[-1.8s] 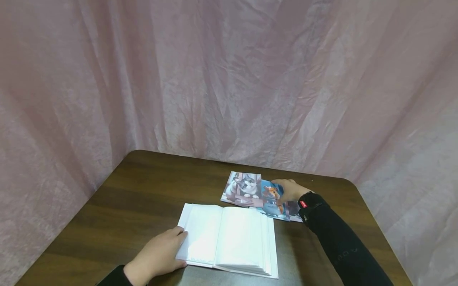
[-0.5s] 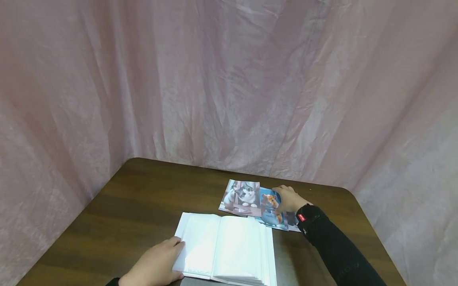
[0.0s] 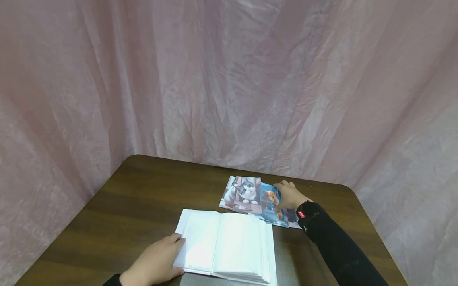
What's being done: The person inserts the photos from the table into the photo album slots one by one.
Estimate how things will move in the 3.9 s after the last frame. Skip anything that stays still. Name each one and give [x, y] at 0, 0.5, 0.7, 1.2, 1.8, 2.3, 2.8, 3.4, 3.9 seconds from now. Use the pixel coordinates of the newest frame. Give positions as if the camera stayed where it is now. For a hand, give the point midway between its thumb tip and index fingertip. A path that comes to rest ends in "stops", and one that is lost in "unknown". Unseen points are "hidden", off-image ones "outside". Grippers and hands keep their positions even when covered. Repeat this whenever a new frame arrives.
gray kitten photo with pastel sky: hidden hidden hidden hidden hidden [285, 199] [292, 197] [304, 194] [299, 183]
left hand: [182, 255] [182, 256] [183, 256] [183, 257] [183, 257] [184, 257] [184, 257] [182, 256] [195, 257]
right hand: [271, 197] [271, 197] [271, 197] [271, 197] [276, 187] [285, 181] [295, 176] [304, 173] [298, 162]

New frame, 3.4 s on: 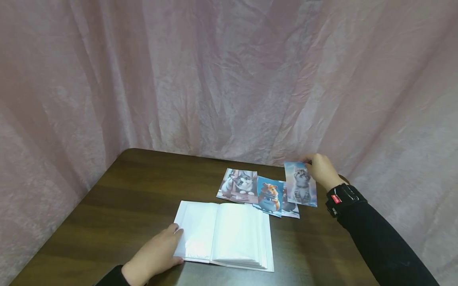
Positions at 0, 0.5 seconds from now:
gray kitten photo with pastel sky: [301, 184] [295, 173]
left hand: [181, 247] [194, 248]
right hand: [300, 163] [295, 153]

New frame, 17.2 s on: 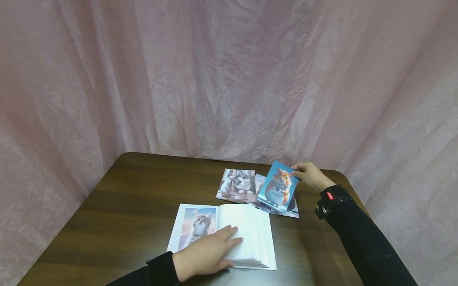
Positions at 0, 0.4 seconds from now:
orange hamster photo with blue background: [279, 186] [268, 183]

